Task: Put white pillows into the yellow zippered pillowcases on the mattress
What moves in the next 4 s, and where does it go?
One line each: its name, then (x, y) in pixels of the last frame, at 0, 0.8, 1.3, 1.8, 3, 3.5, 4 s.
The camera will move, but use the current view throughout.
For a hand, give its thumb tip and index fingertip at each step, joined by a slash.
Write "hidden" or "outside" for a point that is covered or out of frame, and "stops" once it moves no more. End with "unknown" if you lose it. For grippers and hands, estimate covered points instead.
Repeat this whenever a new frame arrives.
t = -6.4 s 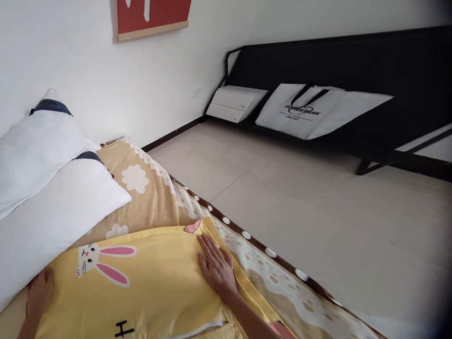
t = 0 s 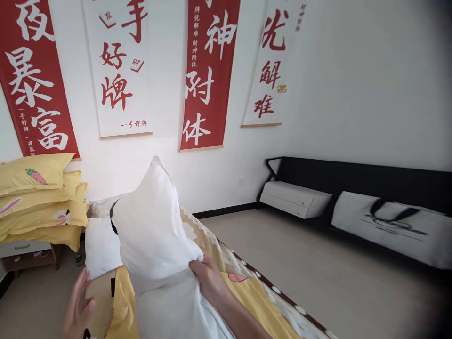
yellow rabbit-print pillowcase: (237, 306) (237, 306) (237, 306) (237, 306) (237, 306) outside outside
white pillow with navy corner: hidden (183, 303) (170, 314) (179, 320) outside outside outside
left hand: (91, 294)/(86, 268) (132, 300)/(132, 308) unknown

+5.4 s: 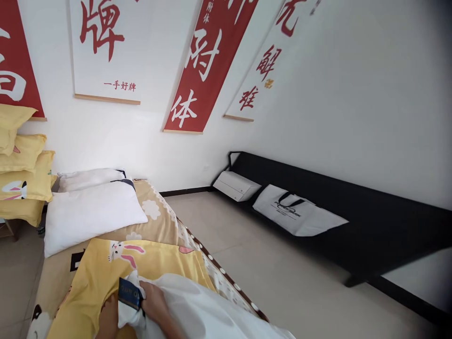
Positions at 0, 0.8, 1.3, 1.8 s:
white pillow with navy corner: (201, 311) (206, 325) (211, 335) (199, 334)
right hand: (146, 300)/(137, 295) (136, 289)/(129, 279) (117, 329)/(113, 312) outside

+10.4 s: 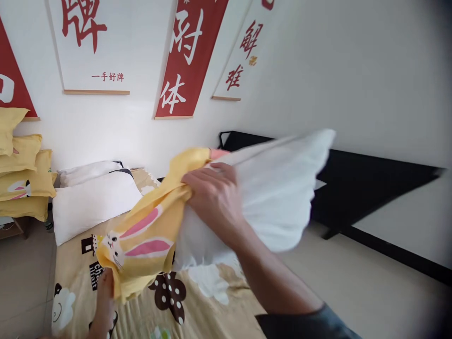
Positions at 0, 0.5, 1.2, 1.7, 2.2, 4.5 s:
yellow rabbit-print pillowcase: (148, 231) (159, 277) (124, 223) (124, 223) (124, 223) (113, 243)
white pillow with navy corner: (247, 198) (129, 238) (137, 265) (133, 274) (119, 276) hidden
left hand: (113, 263)/(120, 270) (77, 259)/(73, 247) (116, 284)/(127, 258) (123, 298)/(126, 280) unknown
right hand: (190, 189)/(179, 192) (95, 293)/(94, 292) (171, 247)/(162, 222) (129, 263)/(130, 249) (128, 249)/(127, 247) unknown

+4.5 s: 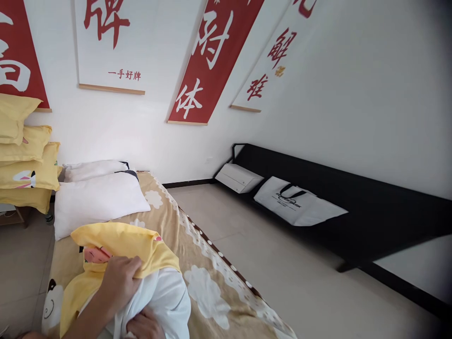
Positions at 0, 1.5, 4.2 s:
yellow rabbit-print pillowcase: (117, 252) (108, 236) (103, 258)
white pillow with navy corner: hidden (111, 288) (129, 268)
left hand: (131, 269)/(136, 273) (89, 252)/(98, 245) (98, 271)/(99, 263)

